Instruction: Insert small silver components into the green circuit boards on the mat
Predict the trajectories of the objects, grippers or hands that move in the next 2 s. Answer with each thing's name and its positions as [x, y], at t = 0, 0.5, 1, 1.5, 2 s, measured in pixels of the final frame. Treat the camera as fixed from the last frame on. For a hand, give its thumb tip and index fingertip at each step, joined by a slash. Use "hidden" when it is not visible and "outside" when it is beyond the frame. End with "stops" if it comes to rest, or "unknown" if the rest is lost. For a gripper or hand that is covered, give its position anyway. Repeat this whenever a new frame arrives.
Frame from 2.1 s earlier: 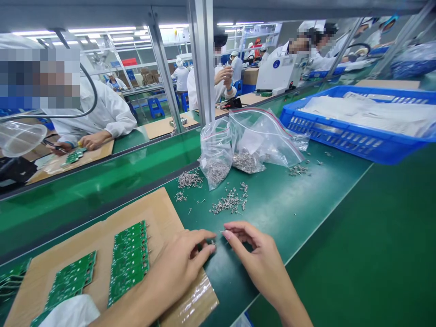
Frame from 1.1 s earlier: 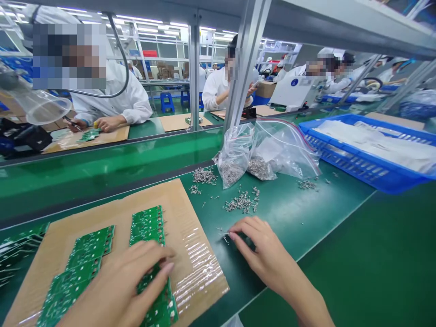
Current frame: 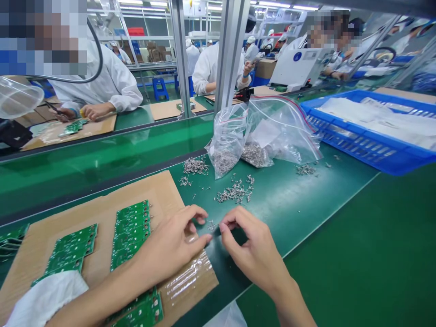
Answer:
small silver component: hidden [213, 229] [215, 229] [190, 241] [157, 270]
left hand: [211, 234]/[209, 224] [210, 232]/[212, 234] [210, 235]/[213, 236] [184, 245]/[189, 252] [72, 319]/[120, 297]
right hand: [224, 223]/[222, 232] [221, 228]/[217, 234] [221, 224]/[219, 226] [190, 239]/[189, 242] [166, 266]/[163, 281]

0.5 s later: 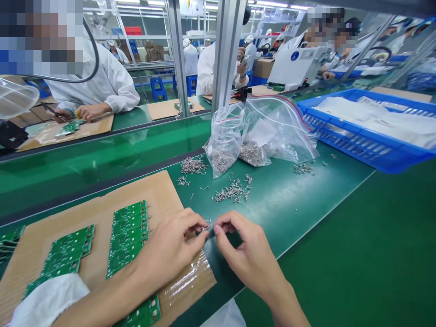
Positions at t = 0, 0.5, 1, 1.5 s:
small silver component: [211, 228] [213, 228] [188, 241] [154, 270]
left hand: [207, 231]/[210, 233] [208, 234]/[211, 235] [182, 245]/[186, 252] [69, 321]/[117, 298]
right hand: [218, 227]/[215, 234] [218, 224]/[217, 225] [187, 239]/[187, 242] [164, 266]/[160, 281]

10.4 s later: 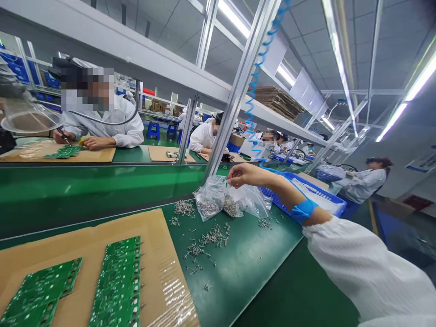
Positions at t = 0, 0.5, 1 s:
right hand: [226, 185]/[229, 184] [225, 260]/[222, 255] [214, 291]/[214, 300]

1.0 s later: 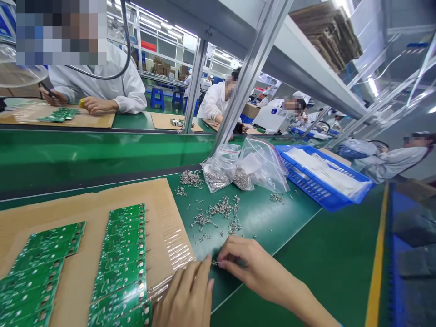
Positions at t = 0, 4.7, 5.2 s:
right hand: [220, 259]/[220, 266] [161, 311]/outside [195, 212]/[189, 213]

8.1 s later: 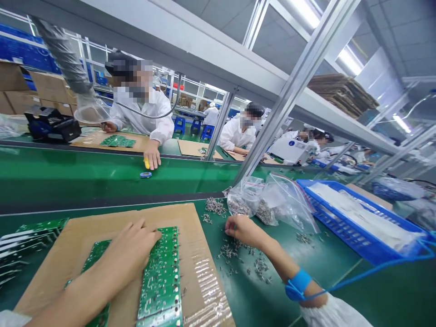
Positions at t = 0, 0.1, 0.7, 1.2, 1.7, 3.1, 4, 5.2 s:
small silver component: [225, 230] [225, 230] [175, 236] [178, 242] [178, 241] hidden hidden hidden
small silver component: hidden hidden hidden hidden hidden [179, 241] [179, 253] [178, 255]
left hand: [141, 240]/[156, 242] [145, 241]/[158, 243] [171, 236]/[172, 242] [135, 255]/[151, 256] [137, 256]/[150, 258] [177, 242]/[179, 247] [119, 280]/[143, 280] unknown
right hand: [230, 233]/[227, 233] [227, 232]/[225, 234] [176, 238]/[178, 243] [181, 242]/[183, 248] [180, 241]/[184, 245] [182, 252]/[182, 248] [181, 254]/[184, 264] [182, 257]/[186, 267]

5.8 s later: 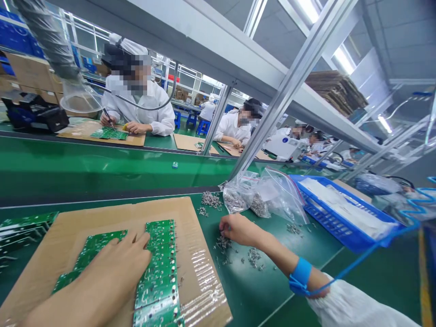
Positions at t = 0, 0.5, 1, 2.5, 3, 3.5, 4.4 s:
small silver component: hidden hidden hidden [222, 214] [174, 220] [173, 231] [176, 260]
left hand: [111, 278]/[139, 269] [114, 267]/[141, 261] [113, 263]/[139, 259] [137, 255]/[148, 251] [182, 227]/[177, 239] [169, 234]/[168, 247] [104, 316]/[141, 292]
right hand: [227, 231]/[221, 231] [229, 211]/[221, 211] [206, 213]/[202, 212] [226, 214]/[222, 215] [177, 217]/[174, 214] [173, 230]/[179, 238] [184, 262]/[184, 273]

